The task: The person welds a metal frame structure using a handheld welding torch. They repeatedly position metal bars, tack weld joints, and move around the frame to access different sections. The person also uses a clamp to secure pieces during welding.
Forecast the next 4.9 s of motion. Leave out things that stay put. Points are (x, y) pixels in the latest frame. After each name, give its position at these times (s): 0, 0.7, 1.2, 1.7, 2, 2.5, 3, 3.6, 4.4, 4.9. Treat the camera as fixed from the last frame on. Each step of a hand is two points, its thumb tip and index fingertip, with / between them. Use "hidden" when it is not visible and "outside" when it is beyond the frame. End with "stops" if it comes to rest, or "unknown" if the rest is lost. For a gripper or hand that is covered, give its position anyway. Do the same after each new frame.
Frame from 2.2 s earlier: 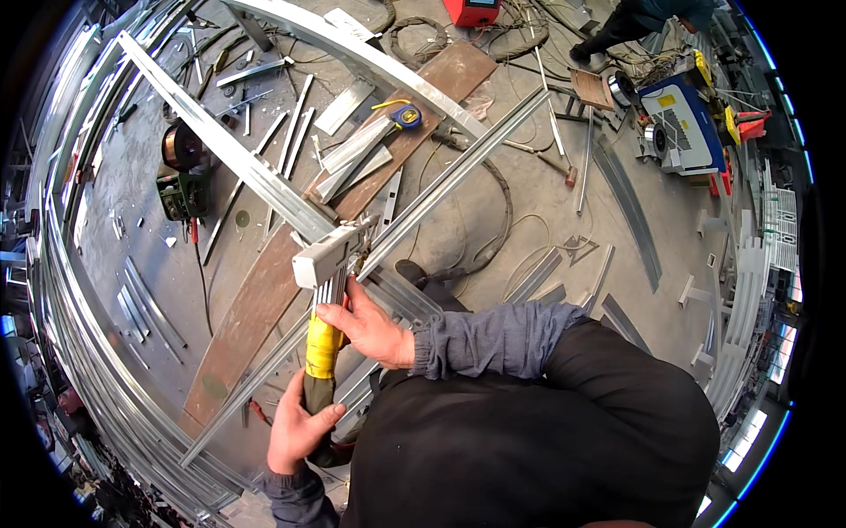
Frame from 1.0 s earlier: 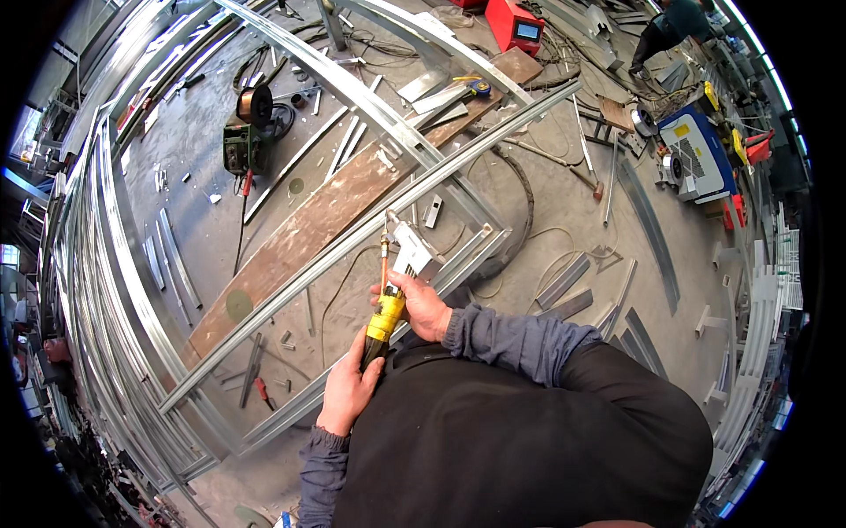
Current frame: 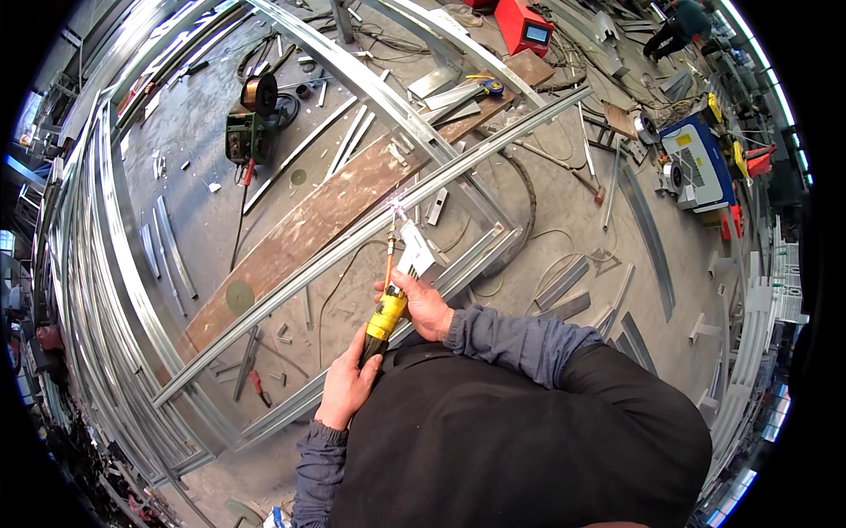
handheld laser welding gun with yellow-taped grip: (404, 276) (398, 278) (394, 279) (361, 277) (363, 288) (376, 309) (374, 297) (366, 297) (306, 224) (318, 234)
left hand: (380, 358)/(365, 324) (373, 360)/(359, 325) (370, 362)/(355, 327) (354, 381)/(325, 327) (338, 385)/(319, 332) (341, 393)/(328, 349) (340, 384)/(324, 338) (333, 385)/(317, 339) (244, 322)/(258, 274) (257, 309)/(272, 274)
right hand: (395, 272)/(383, 277) (390, 274)/(377, 282) (385, 277)/(374, 288) (363, 286)/(356, 272) (356, 290)/(351, 281) (363, 321)/(355, 307) (361, 309)/(356, 298) (351, 317)/(345, 293) (288, 224)/(287, 228) (302, 231)/(300, 248)

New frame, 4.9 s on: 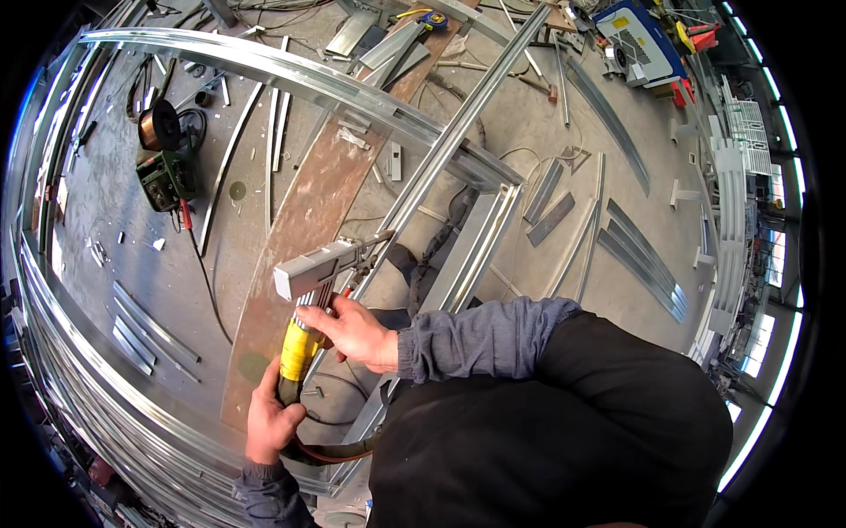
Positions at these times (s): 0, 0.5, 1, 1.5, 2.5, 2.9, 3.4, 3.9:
handheld laser welding gun with yellow-taped grip: (315, 290) (313, 284) (314, 283) (315, 287) (314, 293) (314, 295) (299, 392) (298, 441)
left hand: (300, 406)/(289, 357) (298, 399)/(291, 347) (300, 400)/(291, 348) (302, 408)/(288, 357) (304, 416)/(287, 365) (307, 419)/(288, 368) (374, 479)/(317, 452) (395, 466)/(332, 464)
right hand: (301, 307)/(304, 317) (301, 298)/(305, 316) (303, 296)/(307, 316) (304, 302)/(309, 321) (303, 311)/(306, 329) (305, 314)/(307, 330) (310, 422)/(280, 385) (314, 488)/(268, 422)

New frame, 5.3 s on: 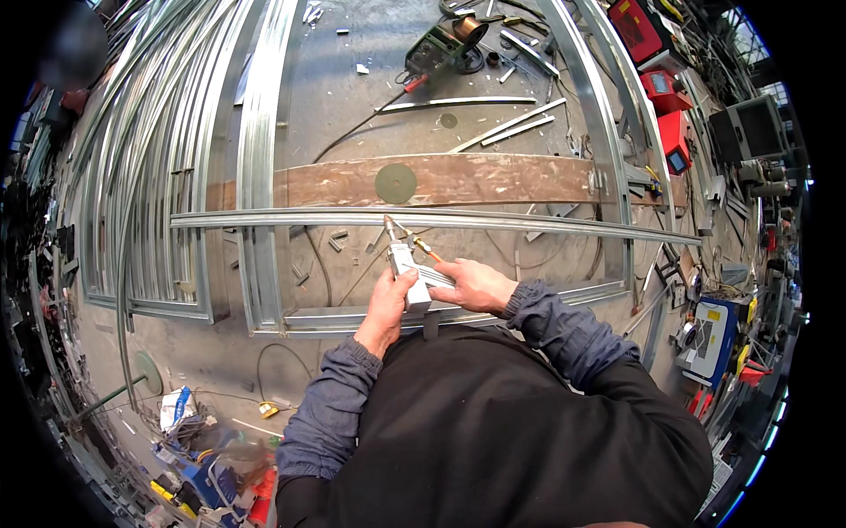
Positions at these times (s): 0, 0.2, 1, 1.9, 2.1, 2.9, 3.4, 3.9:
handheld laser welding gun with yellow-taped grip: (415, 275) (416, 273) (415, 274) (418, 275) (420, 275) (431, 276) (487, 193) (461, 188)
right hand: (433, 294)/(438, 276) (432, 295)/(437, 276) (431, 295)/(438, 277) (435, 296)/(441, 276) (436, 296)/(442, 277) (448, 293)/(444, 275) (494, 188)/(481, 211) (466, 177)/(463, 210)

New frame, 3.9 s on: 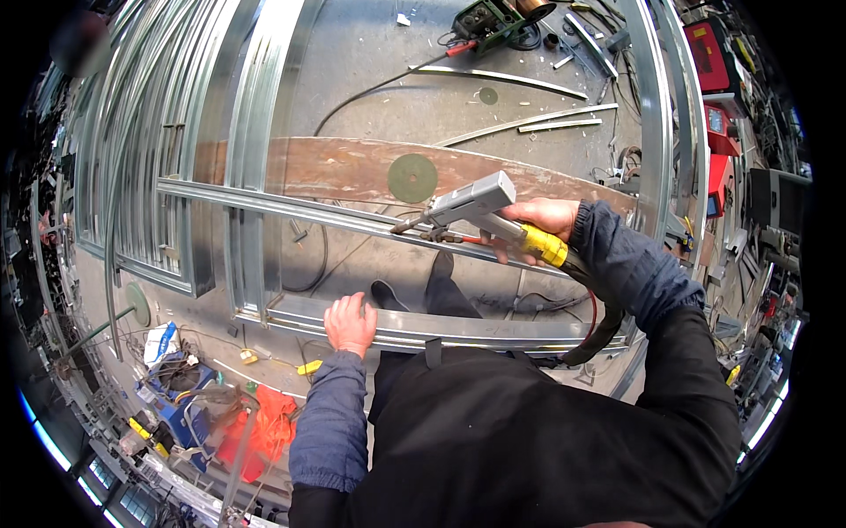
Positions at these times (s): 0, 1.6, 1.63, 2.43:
handheld laser welding gun with yellow-taped grip: (489, 215) (505, 225) (513, 226) (263, 271)
left hand: (368, 305)/(361, 295) (366, 304)/(362, 294) (367, 304)/(362, 294) (333, 291)/(330, 279)
right hand: (499, 205)/(484, 241) (520, 221)/(502, 248) (525, 222)/(506, 250) (273, 299)/(283, 268)

